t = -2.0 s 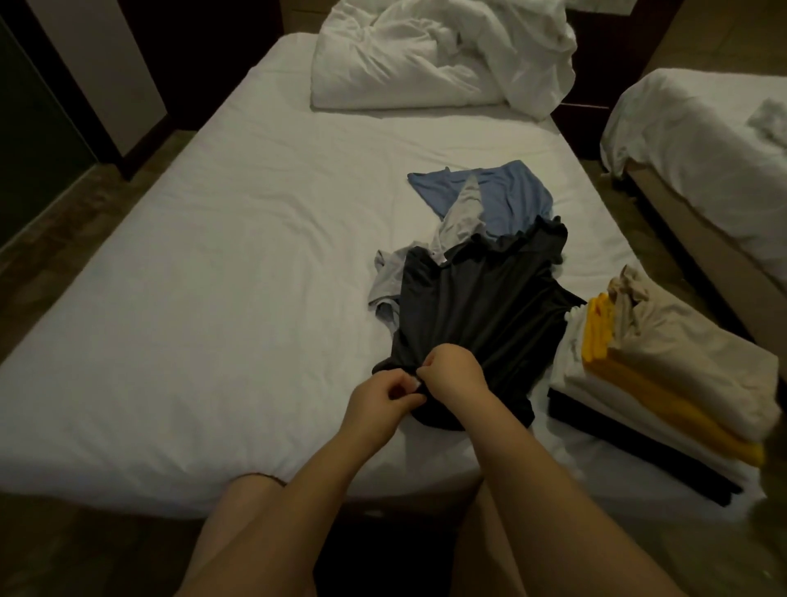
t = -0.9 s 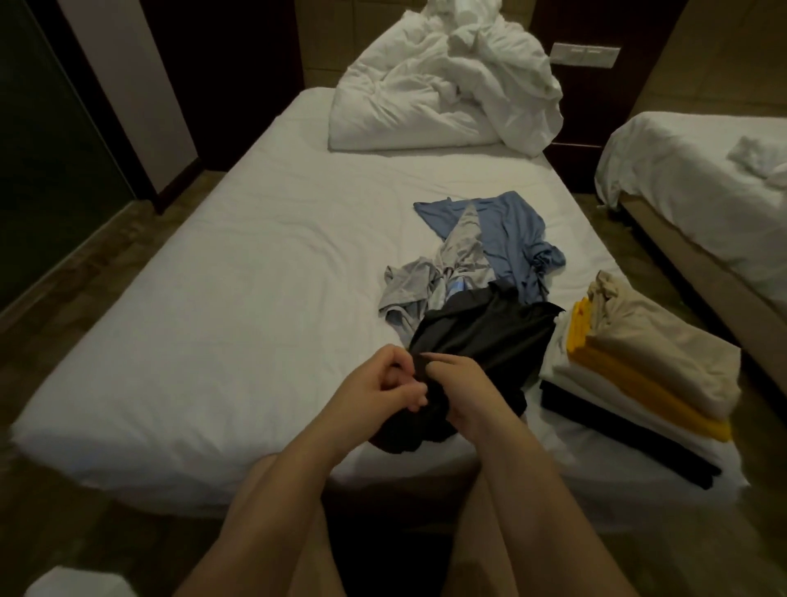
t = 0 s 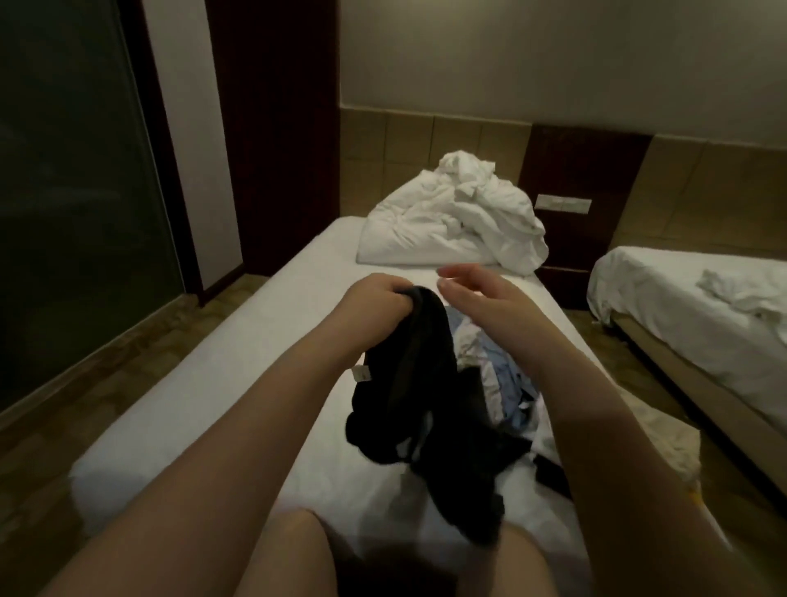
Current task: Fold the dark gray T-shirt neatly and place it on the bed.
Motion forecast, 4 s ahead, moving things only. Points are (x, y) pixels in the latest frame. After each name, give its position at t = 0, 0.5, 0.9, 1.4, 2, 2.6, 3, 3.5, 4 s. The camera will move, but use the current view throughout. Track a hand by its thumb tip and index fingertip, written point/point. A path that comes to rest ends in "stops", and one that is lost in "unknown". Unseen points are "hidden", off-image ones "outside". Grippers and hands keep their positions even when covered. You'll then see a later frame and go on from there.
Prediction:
dark gray printed T-shirt: (428, 406) (441, 360) (469, 366) (434, 354) (452, 333) (547, 375) (542, 375) (495, 360) (460, 362)
left hand: (407, 305)/(430, 308) (416, 225)/(422, 233) (354, 258)/(372, 264) (367, 179)/(376, 204) (336, 121)/(345, 135) (487, 281)/(489, 278) (516, 328)/(518, 333) (423, 267)/(424, 270) (396, 250)/(402, 265)
right hand: (433, 282)/(429, 273) (477, 105)/(465, 125) (551, 127)/(537, 141) (588, 165)/(578, 180) (606, 153)/(608, 166) (535, 172)/(528, 178) (540, 189)/(533, 194) (599, 169)/(590, 181) (607, 177)/(593, 186)

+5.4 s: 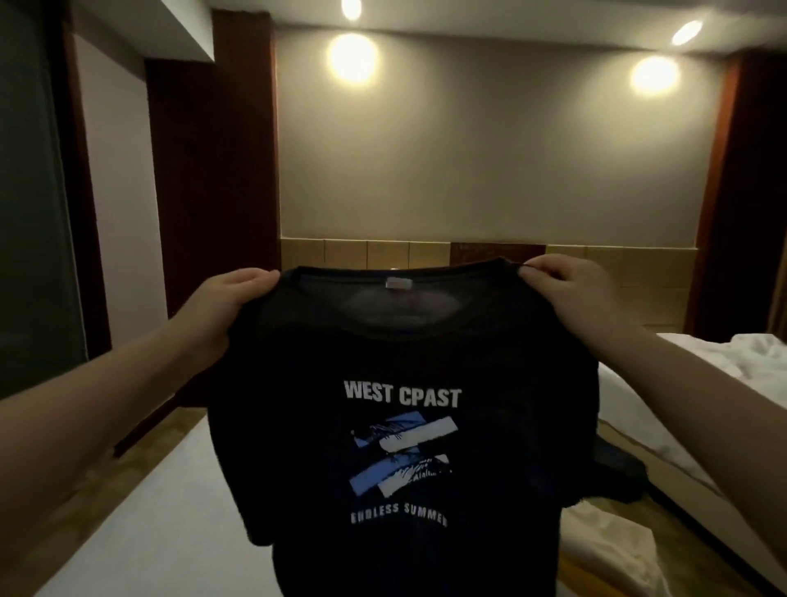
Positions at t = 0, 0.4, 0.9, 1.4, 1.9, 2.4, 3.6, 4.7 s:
dark gray printed T-shirt: (412, 443) (396, 469) outside outside outside (368, 596) (421, 466) (428, 497)
left hand: (290, 263)/(298, 288) (296, 288)/(299, 301) (348, 465)/(362, 471) (358, 480)/(370, 484) (367, 504)/(383, 498) (364, 477)/(384, 468) (387, 424)/(393, 429) (288, 406)/(300, 422)
right hand: (515, 265)/(509, 272) (499, 291)/(495, 302) (352, 481)/(341, 489) (359, 489)/(342, 507) (363, 494)/(380, 486) (372, 471)/(373, 479) (394, 301)/(400, 310) (451, 335)/(452, 340)

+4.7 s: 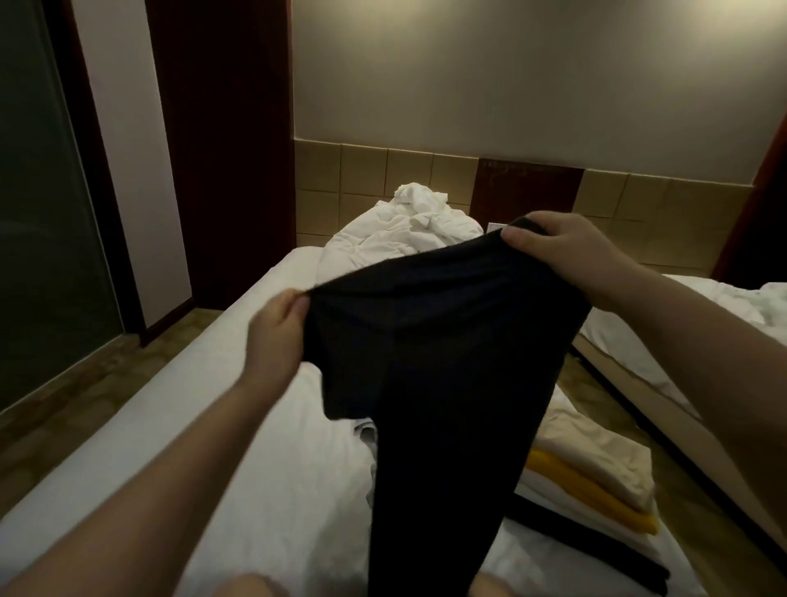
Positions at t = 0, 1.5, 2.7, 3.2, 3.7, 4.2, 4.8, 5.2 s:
dark gray printed T-shirt: (449, 394) (429, 371) (423, 372) (444, 378) (440, 362) (427, 267) (434, 250) (417, 481)
left hand: (306, 295)/(318, 311) (284, 226)/(274, 242) (275, 200)/(280, 230) (283, 286)/(298, 281) (301, 257)/(302, 273) (341, 186)/(340, 196) (340, 227)/(341, 230) (304, 515)/(306, 512)
right hand: (496, 227)/(493, 235) (554, 253)/(550, 253) (534, 238)/(516, 249) (531, 225)/(514, 243) (503, 250)/(487, 241) (463, 177)/(462, 169) (483, 235)/(478, 228) (502, 532)/(515, 527)

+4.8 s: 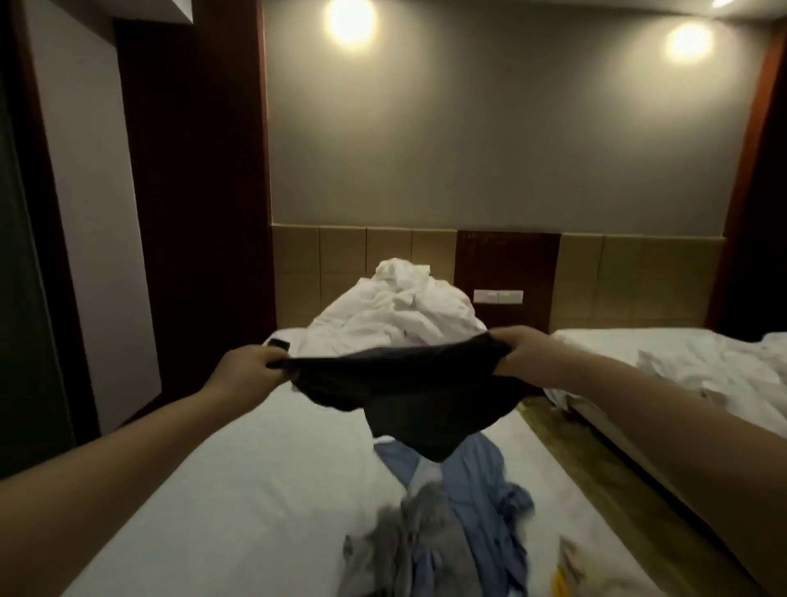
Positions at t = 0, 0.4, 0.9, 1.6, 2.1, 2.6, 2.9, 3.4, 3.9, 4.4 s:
dark gray printed T-shirt: (418, 394) outside outside outside outside outside outside outside outside outside
left hand: (294, 368)/(296, 372) outside outside outside outside outside outside outside outside outside
right hand: (480, 371)/(472, 364) outside outside outside outside outside outside outside outside outside

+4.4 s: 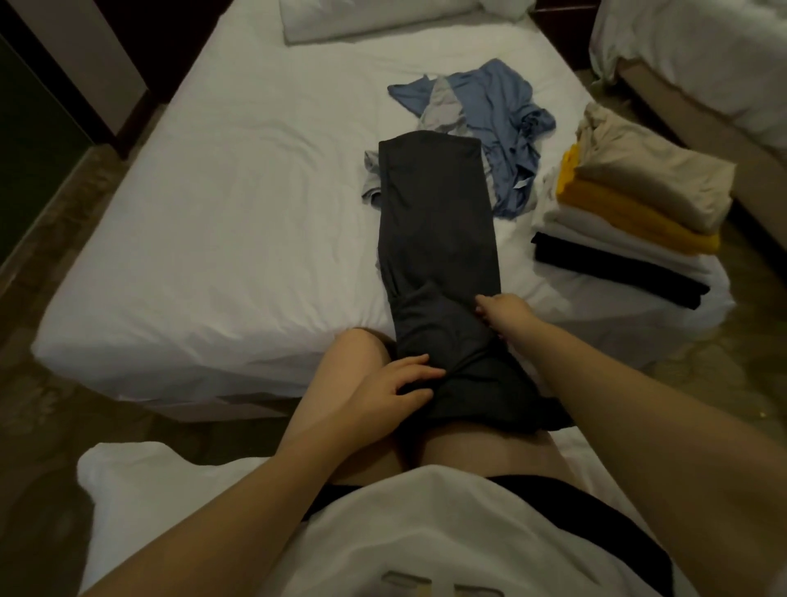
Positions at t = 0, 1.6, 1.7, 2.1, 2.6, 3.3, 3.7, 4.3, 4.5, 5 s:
dark gray printed T-shirt: (445, 281) (457, 363) (459, 370) (462, 324) (461, 231) (437, 264) (438, 254) (440, 252) (442, 254) (449, 262)
right hand: (475, 297)/(473, 317) (566, 489)/(582, 500) (585, 519)/(583, 519) (567, 291)/(559, 268) (543, 156)/(537, 142) (472, 190)/(485, 179) (482, 267)/(495, 258) (492, 301)/(499, 293) (501, 297)/(507, 285) (511, 308)/(503, 315)

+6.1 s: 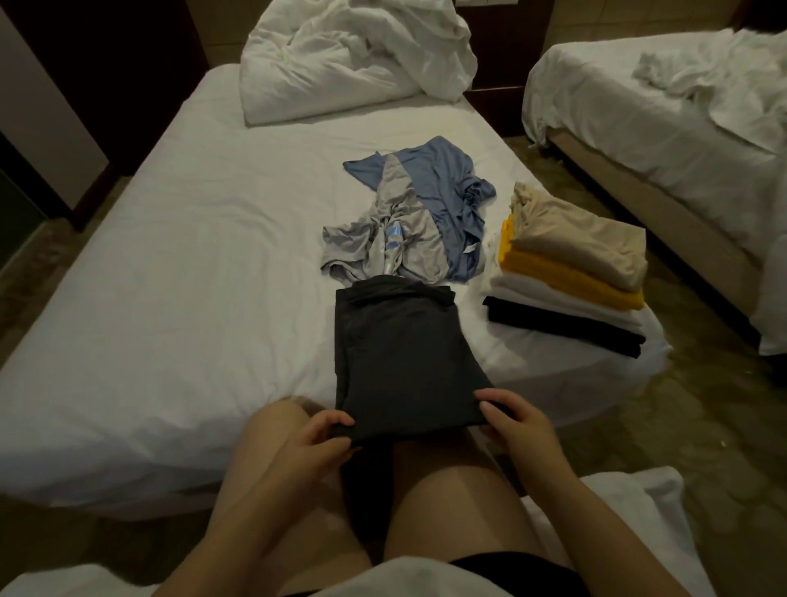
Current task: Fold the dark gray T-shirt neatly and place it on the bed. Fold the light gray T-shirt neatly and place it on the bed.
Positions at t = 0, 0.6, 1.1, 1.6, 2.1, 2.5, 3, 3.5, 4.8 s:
dark gray printed T-shirt: (403, 363) (404, 365) (402, 320) (398, 323) (414, 294) (429, 291) (556, 223) (623, 203) (598, 221)
left hand: (343, 450)/(353, 432) (354, 445)/(366, 435) (345, 291)/(347, 298) (352, 294)/(332, 299) (352, 288)/(343, 290) (354, 299)/(345, 304) (460, 192)/(446, 193) (561, 170)/(578, 162) (502, 192)/(485, 175)
right hand: (479, 406)/(476, 390) (484, 423)/(480, 410) (443, 282)/(448, 295) (440, 292)/(457, 294) (459, 268)/(461, 278) (456, 231)/(456, 230) (615, 202)/(616, 181) (671, 209)/(701, 171) (535, 198)/(534, 179)

